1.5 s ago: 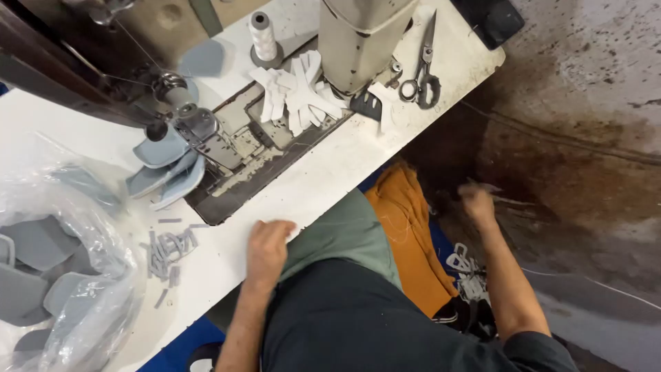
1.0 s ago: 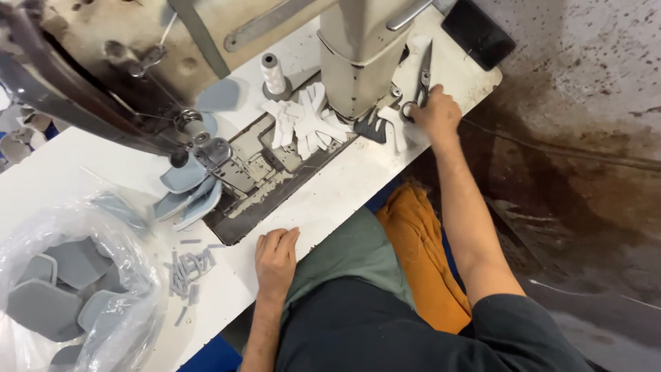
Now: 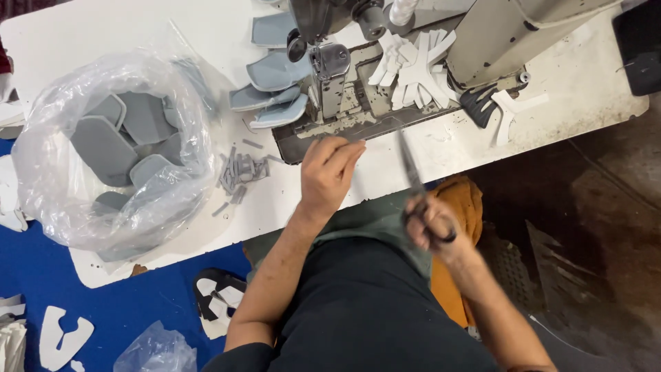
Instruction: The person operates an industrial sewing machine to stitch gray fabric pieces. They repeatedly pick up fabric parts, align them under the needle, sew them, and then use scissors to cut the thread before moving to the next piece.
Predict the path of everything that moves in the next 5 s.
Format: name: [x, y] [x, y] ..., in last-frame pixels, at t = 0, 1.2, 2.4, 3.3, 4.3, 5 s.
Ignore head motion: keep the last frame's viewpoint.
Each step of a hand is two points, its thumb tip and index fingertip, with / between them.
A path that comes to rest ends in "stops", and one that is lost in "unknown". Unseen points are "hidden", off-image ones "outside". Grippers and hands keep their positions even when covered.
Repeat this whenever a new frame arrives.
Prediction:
black-handled metal scissors: [417, 190] [544, 115] [544, 115] [551, 64] [383, 198] [569, 100]
left hand: [362, 152]/[361, 145] [369, 130]/[379, 127] [350, 193]/[349, 195] [358, 189]/[359, 187] [345, 152]/[341, 149] [321, 82]/[313, 75]
right hand: [435, 211]/[410, 213] [416, 179]/[412, 190] [372, 14]/[376, 18] [522, 95]/[551, 83] [429, 215]/[375, 224] [566, 112]/[570, 112]

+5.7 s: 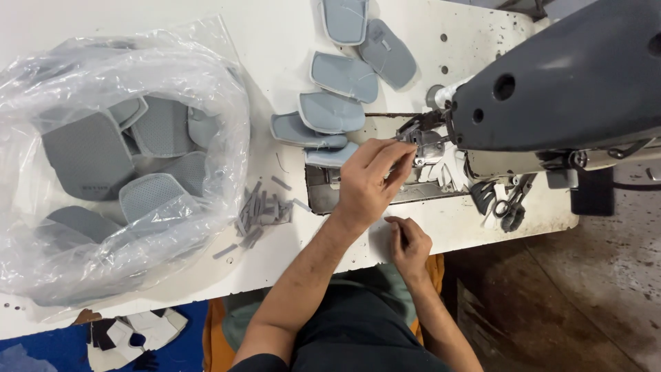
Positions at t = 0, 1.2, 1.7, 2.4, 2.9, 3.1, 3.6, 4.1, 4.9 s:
gray fabric shoe tongue: [89, 155] [89, 155] [89, 155] [89, 155] [89, 155] [89, 155] [89, 155] [84, 140] [389, 240]
left hand: [410, 156]/[408, 145] [413, 157]/[407, 146] [410, 159]/[405, 149] [409, 159]/[416, 142] [415, 159]/[419, 147] [421, 158]/[407, 124] [230, 117]/[183, 109] [163, 112]/[109, 93] [374, 247]/[367, 227]
right hand: [396, 221]/[389, 218] [399, 218]/[393, 215] [397, 219]/[391, 216] [440, 170]/[450, 149] [530, 199]/[542, 203] [451, 215]/[446, 211] [402, 215]/[402, 211] [403, 216]/[401, 213] [400, 226]/[401, 202]

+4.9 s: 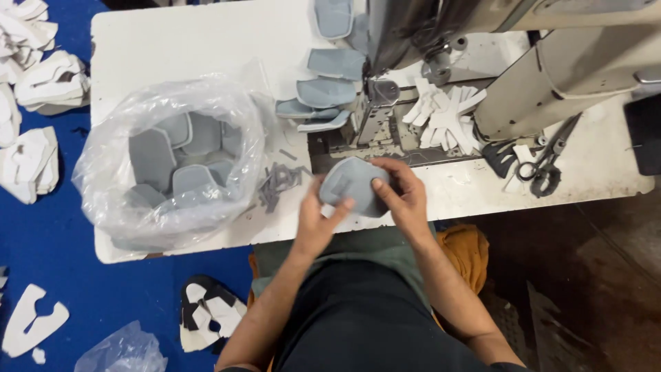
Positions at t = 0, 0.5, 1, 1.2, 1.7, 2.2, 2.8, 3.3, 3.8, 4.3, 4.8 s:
gray fabric shoe tongue: [356, 187] [387, 114] [394, 109] [394, 109] [394, 109] [394, 109] [394, 109] [391, 110] [385, 105] stops
small gray fabric strip: hidden hidden hidden hidden hidden hidden [363, 183] [370, 115] [371, 109] [371, 103] [373, 99]
left hand: [351, 199]/[347, 184] [367, 91]/[365, 95] [348, 205]/[347, 196] [348, 208]/[348, 200] [298, 150]/[300, 141] [295, 160]/[295, 154] [363, 192]/[363, 182] [364, 115]/[359, 111] [363, 110]/[360, 105] [366, 102]/[352, 86] [362, 96]/[355, 88]
right hand: [375, 180]/[375, 162] [400, 86]/[408, 73] [434, 81]/[461, 70] [438, 78]/[467, 58] [453, 113]/[466, 103] [359, 206]/[353, 200] [367, 187]/[368, 184] [392, 128]/[393, 115] [386, 123]/[384, 113] [390, 119]/[383, 104] [394, 107]/[389, 81]

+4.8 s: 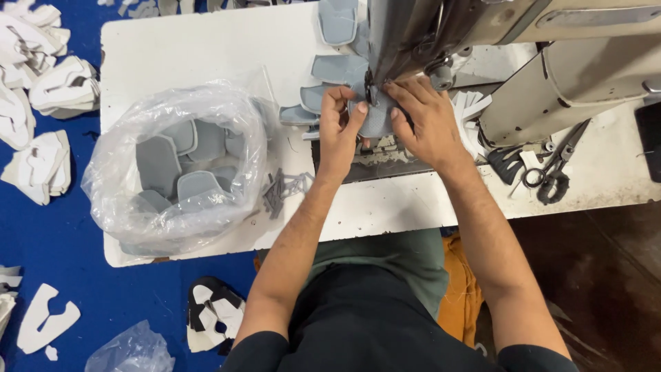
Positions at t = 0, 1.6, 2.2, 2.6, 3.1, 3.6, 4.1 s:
small gray fabric strip: [373, 104] [369, 101] [380, 123] [388, 113] [385, 114] [378, 118] [374, 116]
left hand: [362, 102]/[354, 94] [362, 99]/[352, 96] [381, 122]/[368, 120] [385, 121]/[379, 113] [379, 122]/[379, 114] [372, 124]/[348, 99] [365, 116]/[347, 89]

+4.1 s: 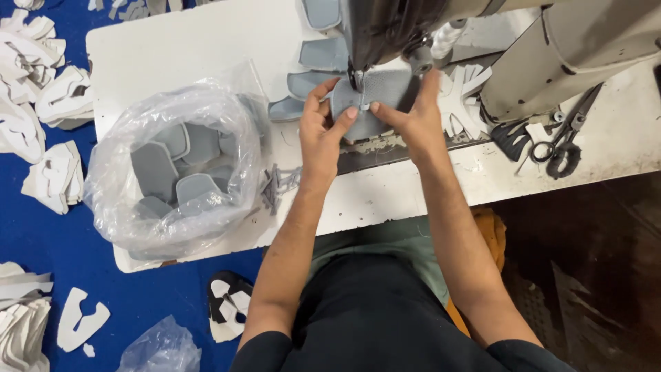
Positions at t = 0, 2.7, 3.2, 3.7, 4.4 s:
gray fabric shoe tongue: [375, 103] [339, 46] hidden hidden hidden
gray fabric shoe tongue: [154, 169] [154, 169] [154, 169] [160, 160] [380, 129]
chain of stitched gray fabric pieces: [317, 68] [336, 22] [306, 55] [294, 40] [294, 40]
left hand: [355, 107]/[335, 79] [333, 57]/[303, 23] [316, 102]/[313, 76] [178, 156]/[173, 145] [346, 112]/[348, 104]

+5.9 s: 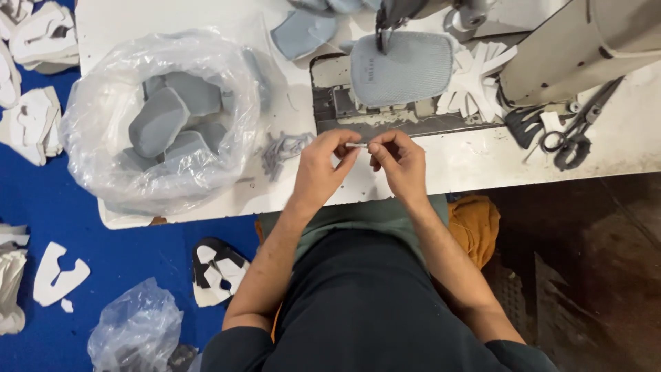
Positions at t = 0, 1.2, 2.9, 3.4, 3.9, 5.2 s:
gray fabric shoe tongue: [402, 68] [390, 66] [404, 52] [406, 60] [407, 57] [407, 47]
small gray fabric strip: [357, 146] [363, 70] [370, 55] [375, 60] [373, 61] [398, 57]
left hand: [359, 151]/[355, 141] [358, 73]/[345, 67] [367, 48]/[356, 47] [375, 62]/[365, 50] [304, 61]/[300, 56] [393, 64]/[394, 50]
right hand: [370, 147]/[372, 147] [400, 88]/[379, 72] unknown

